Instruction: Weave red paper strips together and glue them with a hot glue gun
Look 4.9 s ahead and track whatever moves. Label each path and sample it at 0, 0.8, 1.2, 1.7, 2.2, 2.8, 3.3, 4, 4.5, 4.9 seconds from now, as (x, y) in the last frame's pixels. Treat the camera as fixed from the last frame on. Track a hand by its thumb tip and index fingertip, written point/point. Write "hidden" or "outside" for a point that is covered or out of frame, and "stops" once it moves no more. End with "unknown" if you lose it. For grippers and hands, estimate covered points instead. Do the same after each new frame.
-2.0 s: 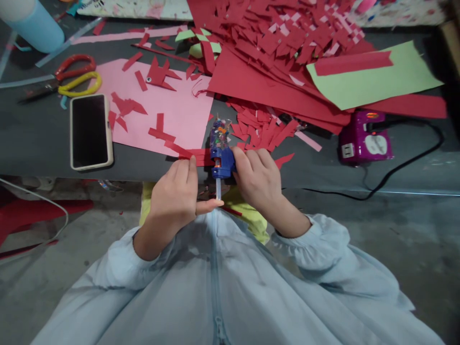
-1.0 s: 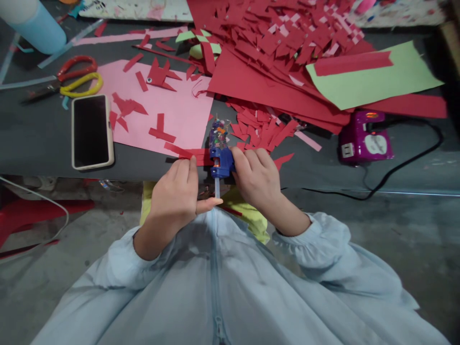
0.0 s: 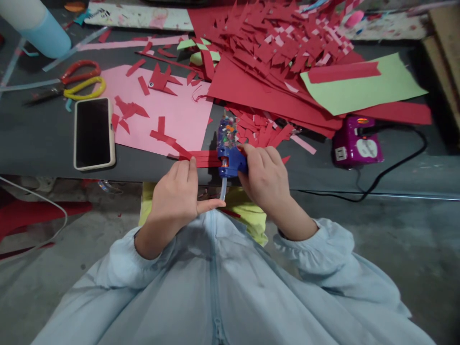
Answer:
blue hot glue gun: (229, 155) (233, 151) (252, 159) (240, 168) (238, 169) (238, 168) (238, 158) (241, 151) (242, 148) (239, 147)
left hand: (225, 204)/(194, 160) (222, 199)/(195, 160) (209, 189)/(194, 160) (204, 187)/(193, 160) (198, 184)/(194, 160) stops
right hand: (236, 166)/(235, 147) (243, 162)/(242, 144) (243, 171)/(248, 164) (231, 183)/(233, 181) (228, 181)/(228, 179) (228, 180)/(233, 182) (228, 174)/(247, 183) (244, 148)/(240, 179) (246, 149)/(248, 175) (263, 173)/(244, 168)

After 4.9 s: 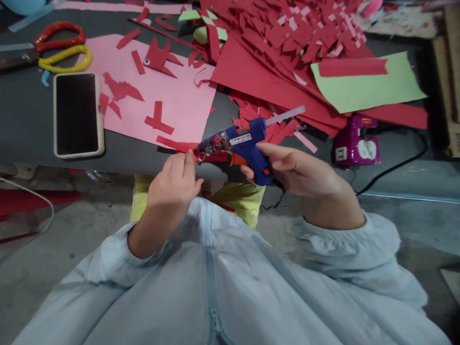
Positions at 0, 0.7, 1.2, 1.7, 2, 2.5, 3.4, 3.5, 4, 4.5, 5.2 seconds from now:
blue hot glue gun: (242, 141) (254, 136) (274, 128) (290, 123) (296, 119) (296, 120) (285, 132) (278, 139) (246, 154) (240, 156) (239, 156)
right hand: (266, 169)/(246, 164) (268, 167)/(250, 158) (278, 168)/(277, 160) (278, 158)/(288, 164) (279, 152)/(290, 156) (275, 153)/(289, 164) (268, 156)/(280, 173) (261, 161)/(270, 176) (238, 176)/(240, 183) (230, 175)/(248, 185) (230, 174)/(248, 184)

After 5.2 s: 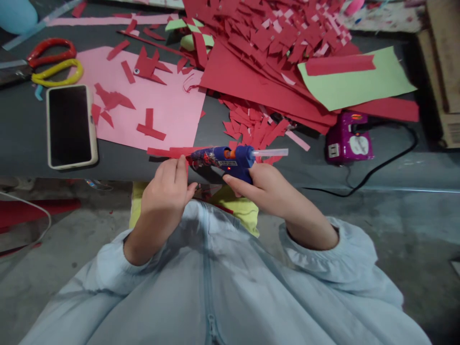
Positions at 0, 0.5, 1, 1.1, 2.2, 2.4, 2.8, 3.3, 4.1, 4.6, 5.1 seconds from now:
blue hot glue gun: (231, 159) (231, 158) (230, 159) (230, 159) (230, 161) (232, 159) (230, 159) (230, 159) (249, 145) (255, 141) (255, 141)
right hand: (223, 178)/(241, 187) (225, 177)/(240, 183) (224, 177)/(240, 183) (224, 177)/(240, 183) (223, 182)/(228, 181) (224, 180)/(227, 180) (222, 178)/(236, 186) (220, 177)/(236, 185) (241, 162)/(234, 169) (248, 158)/(238, 167) (247, 158)/(237, 166)

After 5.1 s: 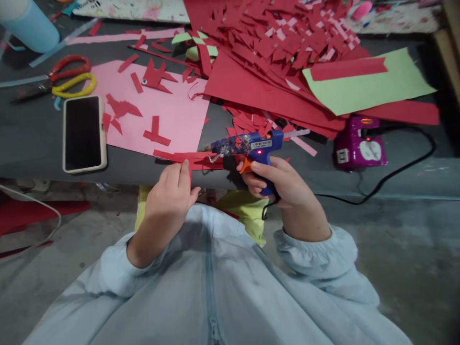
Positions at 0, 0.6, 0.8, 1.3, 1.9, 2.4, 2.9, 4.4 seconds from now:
blue hot glue gun: (257, 147) (255, 147) (255, 147) (254, 147) (254, 148) (250, 152) (237, 161) (230, 161)
right hand: (249, 164)/(241, 171) (247, 165)/(238, 171) (246, 165)/(237, 170) (245, 165)/(237, 170) (245, 165)/(239, 172) (240, 171)/(237, 176) (227, 179)/(244, 194) (223, 179)/(240, 186)

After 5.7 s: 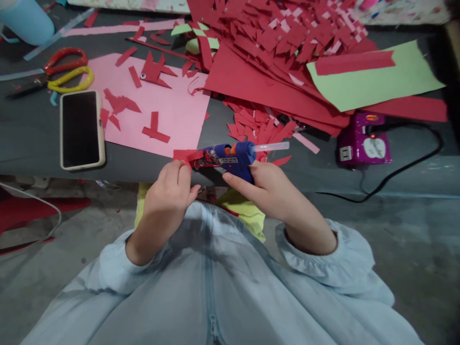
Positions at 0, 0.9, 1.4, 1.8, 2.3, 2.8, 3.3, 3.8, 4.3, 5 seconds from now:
blue hot glue gun: (232, 156) (239, 154) (254, 144) (267, 134) (230, 148) (226, 147) (226, 148) (227, 148) (227, 147) (250, 139)
left hand: (197, 186)/(189, 172) (198, 185)/(190, 171) (197, 185)/(190, 174) (196, 185)/(190, 173) (201, 184)/(191, 175) (200, 186)/(192, 173) (197, 187)/(195, 175) (193, 188)/(194, 176) (195, 190)/(193, 177) (206, 183)/(192, 164)

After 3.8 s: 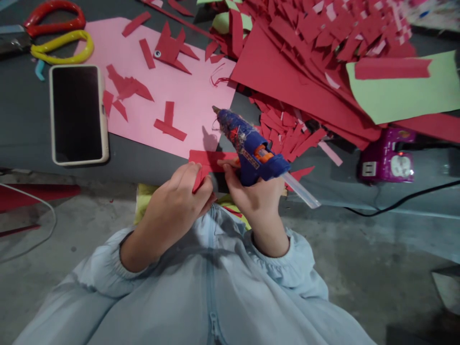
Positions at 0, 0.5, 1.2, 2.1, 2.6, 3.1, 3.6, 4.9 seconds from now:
blue hot glue gun: (252, 151) (251, 151) (282, 145) (276, 140) (270, 140) (267, 140) (265, 138) (264, 138)
left hand: (209, 193)/(210, 180) (210, 195)/(209, 181) (225, 189)/(209, 165) (225, 190)/(208, 166) (225, 188)/(215, 164) (217, 185)/(204, 162) (217, 186)/(205, 164) (171, 173)/(189, 166)
right hand: (225, 163)/(228, 164) (225, 164)/(228, 164) (245, 159)/(243, 163) (242, 159)/(253, 163) (240, 161)/(249, 161) (240, 160)/(249, 158) stops

